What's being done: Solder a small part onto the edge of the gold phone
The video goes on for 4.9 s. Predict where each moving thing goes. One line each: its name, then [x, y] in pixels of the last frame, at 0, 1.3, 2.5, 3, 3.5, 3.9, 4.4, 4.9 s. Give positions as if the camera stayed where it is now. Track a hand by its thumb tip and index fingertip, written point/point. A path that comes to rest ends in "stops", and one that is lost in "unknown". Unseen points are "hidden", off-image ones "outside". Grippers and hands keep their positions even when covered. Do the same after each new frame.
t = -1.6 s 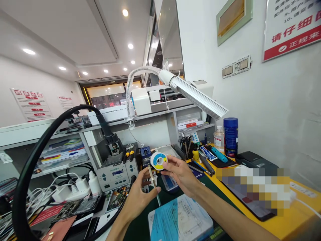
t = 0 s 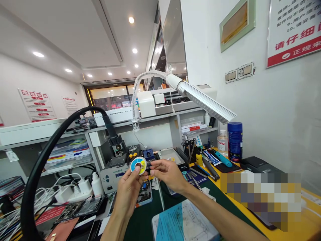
solder wire spool with blue and yellow label: [138, 166] [131, 168] [118, 172] [124, 174] [121, 173] [123, 171] [129, 172] [134, 175]
gold phone with white front: [161, 195] [161, 196] [163, 232] [165, 233] [167, 223] stops
black soldering iron: hidden hidden hidden hidden hidden [159, 148] [174, 170] [176, 178]
left hand: [141, 165]/[142, 164] [133, 168]/[136, 163] [121, 170]/[123, 166] [127, 172]/[128, 168] [125, 171]/[124, 169] [125, 171]/[125, 168] [131, 172]/[131, 168] [137, 175]/[136, 173]
right hand: [150, 172]/[149, 165] [151, 176]/[151, 170] outside outside [143, 159]/[145, 155] [153, 150]/[154, 148] [178, 163]/[178, 166] [181, 174]/[179, 173]

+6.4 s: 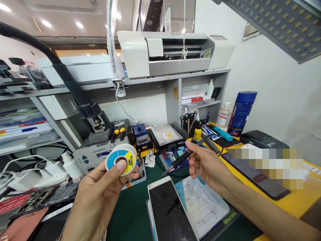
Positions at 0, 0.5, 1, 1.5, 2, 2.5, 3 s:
solder wire spool with blue and yellow label: [121, 161] [124, 162] [126, 160] [126, 162] [131, 191] [131, 204] [130, 203]
left hand: [130, 162]/[124, 163] [132, 161]/[129, 159] [132, 159]/[130, 155] [134, 159]/[129, 157] [132, 183]/[131, 189] [128, 197]/[122, 203] [125, 198]/[122, 201]
right hand: [186, 142]/[191, 157] [186, 142]/[192, 157] [187, 141]/[193, 156] [186, 141]/[193, 153] [187, 144]/[187, 155] [190, 149]/[187, 149] [191, 150]/[188, 150]

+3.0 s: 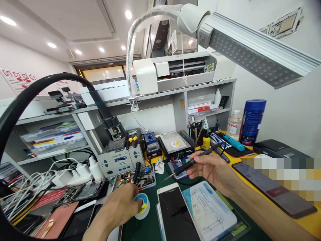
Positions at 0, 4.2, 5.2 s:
solder wire spool with blue and yellow label: [142, 205] [155, 194] [155, 194]
gold phone with white front: [176, 214] [176, 214] [153, 234]
black soldering iron: [187, 165] [190, 157] [194, 153]
right hand: [195, 158]/[192, 158] [197, 152]/[197, 153] [199, 146]/[203, 154]

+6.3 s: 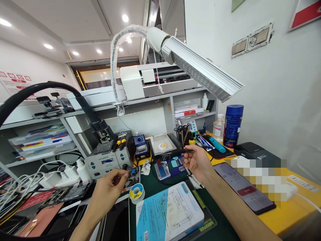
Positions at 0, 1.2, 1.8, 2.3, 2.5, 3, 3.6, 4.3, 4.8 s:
black soldering iron: [178, 153] [147, 175] [141, 176] [135, 176] [135, 175] [136, 173] [145, 169] [150, 167] [151, 167]
blue double-ended brush: hidden [206, 161] [206, 161] [206, 161] [202, 160] [193, 156] [184, 152] [177, 172] [175, 174]
left hand: [128, 172]/[128, 176] [134, 184]/[136, 175] unknown
right hand: [185, 146]/[187, 149] [141, 178]/[139, 173] [144, 189]/[144, 172] [195, 144]/[195, 140] [189, 150]/[190, 146] [188, 155]/[190, 150] [183, 156]/[177, 159] [169, 173]/[175, 182] [167, 178]/[171, 183]

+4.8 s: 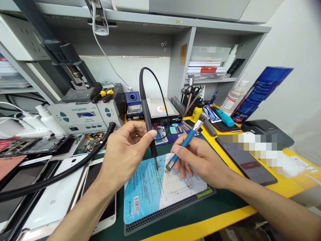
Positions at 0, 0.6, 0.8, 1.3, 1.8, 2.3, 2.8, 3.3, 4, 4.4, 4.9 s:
black soldering iron: [149, 129] [147, 130] [146, 130] [144, 130] [142, 129] [141, 128] [141, 128] stops
blue double-ended brush: [186, 142] [186, 153] [189, 158] [190, 174] [189, 174] [190, 177] [191, 177] [190, 177] [190, 179] [193, 182] [191, 183]
left hand: [157, 132]/[151, 133] [155, 129]/[148, 131] [153, 129]/[145, 131] [153, 128]/[145, 131] [152, 128]/[144, 131] [150, 128]/[142, 133] [150, 128]/[142, 133] [150, 127]/[142, 132] [148, 127]/[142, 133] stops
right hand: [172, 146]/[176, 152] [168, 162]/[173, 166] [168, 163]/[175, 168] [167, 171]/[171, 177] [167, 172]/[169, 178] [168, 176]/[169, 177] [169, 175]/[168, 176] [168, 174]/[166, 175] [168, 175]/[168, 180] stops

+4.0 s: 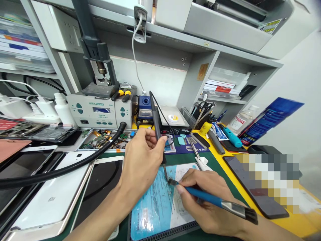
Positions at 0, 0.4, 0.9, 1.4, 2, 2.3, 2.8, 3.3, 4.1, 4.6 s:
blue double-ended brush: [210, 199] [211, 202] [210, 203] [210, 203] [212, 199] [211, 200] [210, 197] [209, 189] [210, 194] [211, 197]
left hand: [167, 134]/[159, 139] [166, 134]/[157, 139] [165, 134]/[156, 138] [166, 135]/[158, 139] [167, 134]/[159, 139] [166, 134]/[160, 139] [166, 135]/[165, 140] [166, 136]/[167, 137] [162, 135]/[165, 138] [162, 135]/[164, 138]
right hand: [184, 189]/[185, 195] [183, 191]/[186, 197] [183, 192]/[185, 198] [183, 193]/[183, 197] [185, 190]/[187, 195] [185, 189]/[186, 195] [185, 188]/[184, 192] [186, 183]/[187, 193] [185, 185]/[186, 194] [185, 187]/[186, 194]

